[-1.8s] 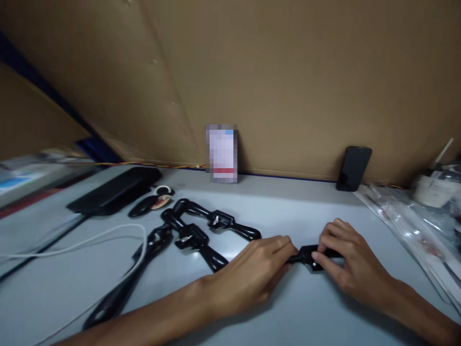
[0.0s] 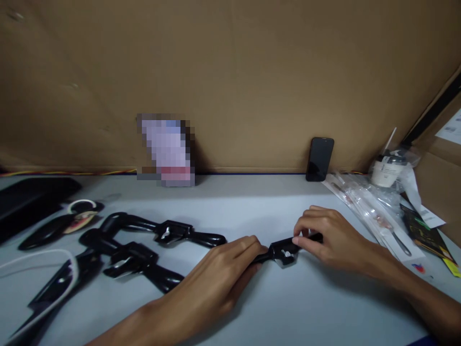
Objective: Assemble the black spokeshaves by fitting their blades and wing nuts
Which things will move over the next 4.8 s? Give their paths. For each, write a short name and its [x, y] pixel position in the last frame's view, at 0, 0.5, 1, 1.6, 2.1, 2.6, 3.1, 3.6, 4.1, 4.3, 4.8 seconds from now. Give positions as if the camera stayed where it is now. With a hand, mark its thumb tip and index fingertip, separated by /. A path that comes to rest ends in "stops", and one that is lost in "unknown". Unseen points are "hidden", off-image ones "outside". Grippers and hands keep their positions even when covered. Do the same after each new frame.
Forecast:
black spokeshave: [284, 251] [283, 249] [282, 248] [283, 249] [280, 258] [277, 252] [276, 248] stops
silver wing nut: [287, 254] [285, 253] [285, 251] [285, 254] [282, 261] [279, 255] [278, 250] stops
left hand: [258, 259]/[271, 259] [256, 260]/[271, 260] [240, 268]/[283, 258] [254, 261]/[269, 255] [254, 261]/[259, 262] [253, 258]/[258, 259] [254, 257]/[257, 260] [251, 256]/[265, 252] [248, 256]/[277, 254] [248, 256]/[277, 251] [248, 256]/[277, 256]
right hand: [293, 236]/[296, 245] [291, 263]/[294, 249] [297, 251]/[291, 244] [303, 240]/[287, 238] [302, 258]/[295, 265] [301, 237]/[289, 228] [286, 258]/[276, 224] [279, 264]/[279, 242] [280, 258]/[277, 238] [278, 260]/[279, 240] [285, 254]/[281, 249]

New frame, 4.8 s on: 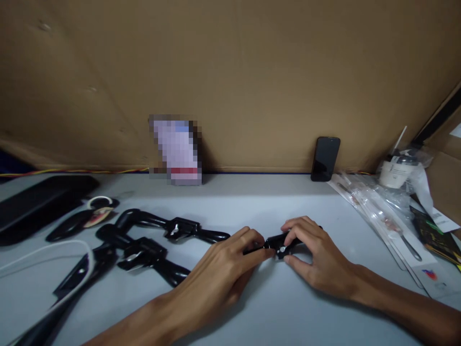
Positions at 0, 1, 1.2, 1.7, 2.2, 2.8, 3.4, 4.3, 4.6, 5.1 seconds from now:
black spokeshave: [279, 245] [280, 243] [280, 244] [279, 244] [280, 249] [278, 251] [284, 250] [271, 272] [271, 271] [273, 262]
silver wing nut: [282, 249] [282, 248] [283, 247] [282, 247] [286, 254] [286, 254] [286, 253] [271, 277] [271, 277] [273, 265]
left hand: [252, 255]/[281, 256] [253, 254]/[283, 253] [252, 253]/[281, 253] [253, 255]/[280, 254] [258, 254]/[278, 244] [258, 256]/[277, 243] [258, 255]/[278, 241] [275, 289]/[277, 254] [276, 288]/[277, 254] [276, 278]/[277, 248]
right hand: [289, 254]/[285, 249] [289, 249]/[283, 253] [288, 246]/[291, 262] [287, 238]/[282, 243] [277, 254]/[285, 255] [275, 251]/[277, 249] [293, 256]/[291, 243] [280, 272]/[278, 272] [281, 270]/[276, 273] [283, 263]/[271, 263]

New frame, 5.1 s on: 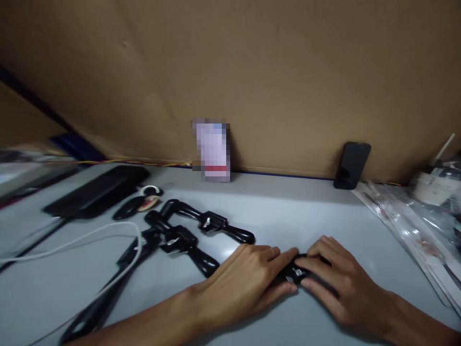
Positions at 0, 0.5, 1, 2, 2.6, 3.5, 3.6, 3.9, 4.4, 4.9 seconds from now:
left hand: [297, 287]/[298, 255] [302, 292]/[299, 258] [300, 293]/[296, 260] [299, 294]/[295, 264] [300, 293]/[297, 259] [294, 288]/[293, 263] [294, 289]/[295, 261] stops
right hand: [308, 273]/[295, 271] [305, 270]/[290, 279] [312, 263]/[305, 277] [319, 273]/[298, 282] [322, 269]/[293, 268] [319, 280]/[294, 264] [321, 282]/[293, 277] [324, 274]/[306, 271] [314, 254]/[305, 252] [322, 278]/[303, 228]

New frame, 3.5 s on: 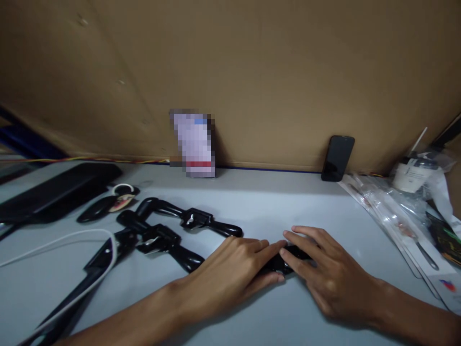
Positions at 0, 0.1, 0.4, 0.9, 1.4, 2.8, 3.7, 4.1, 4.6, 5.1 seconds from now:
silver wing nut: [286, 262] [286, 262] [286, 262] [287, 263] [288, 262] [288, 261] [288, 258] [288, 257] [294, 239] [299, 223]
left hand: [282, 277]/[281, 254] [283, 277]/[284, 252] [286, 277]/[285, 251] [284, 276]/[284, 250] [284, 275]/[285, 250] [285, 274]/[284, 254] [282, 274]/[279, 258] [281, 275]/[281, 257] [276, 260]/[287, 234] [278, 266]/[290, 233]
right hand: [306, 266]/[282, 253] [308, 268]/[280, 265] [311, 259]/[293, 259] [301, 242]/[292, 241] [309, 265]/[290, 217] [288, 262]/[288, 255] [299, 268]/[283, 272] [291, 250]/[288, 261] [286, 264]/[284, 243] [296, 245]/[289, 242]

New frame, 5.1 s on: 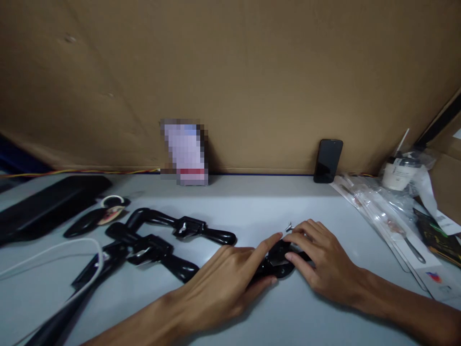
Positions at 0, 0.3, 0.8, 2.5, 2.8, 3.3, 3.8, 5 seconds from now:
black spokeshave: [279, 261] [279, 270] [289, 261] [341, 217] [327, 210] stops
black spokeshave: [189, 228] [189, 228] [189, 228] hidden [285, 249] [300, 265] [294, 257] [286, 257]
slotted steel blade: hidden [280, 249] [278, 235] [285, 210] [287, 206] stops
small black blade cap: hidden [276, 226] [276, 226] [289, 199] [299, 195] stops
left hand: [271, 269]/[282, 236] [271, 274]/[282, 247] [254, 236]/[262, 236] unknown
right hand: [289, 247]/[282, 245] [292, 244]/[279, 240] [281, 271]/[274, 237] [288, 236]/[283, 210] [305, 218]/[299, 211] [300, 232]/[295, 237] [299, 235]/[298, 245] [310, 251]/[292, 235]

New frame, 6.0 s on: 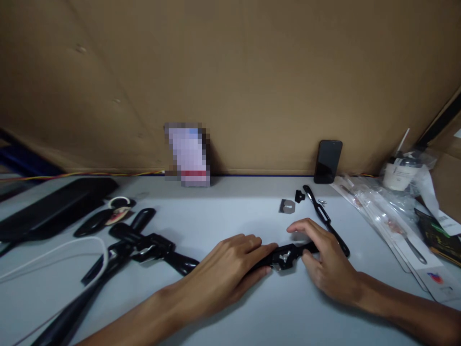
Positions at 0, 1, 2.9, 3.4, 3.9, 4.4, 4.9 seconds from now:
black spokeshave: [285, 257] [283, 255] [296, 210] [279, 208] [214, 207] stops
black spokeshave: [154, 248] [154, 248] [154, 246] [168, 254] [170, 253] [264, 231] [277, 247]
left hand: [269, 264]/[279, 250] [268, 266]/[275, 248] [197, 239]/[200, 242] [227, 265]/[251, 243] outside [260, 290]/[282, 278] [258, 255]/[274, 249]
right hand: [306, 252]/[289, 236] [293, 259]/[277, 233] [315, 216]/[307, 212] [303, 211]/[287, 206] [174, 261]/[196, 248] [279, 236]/[268, 218] [287, 244]/[280, 239]

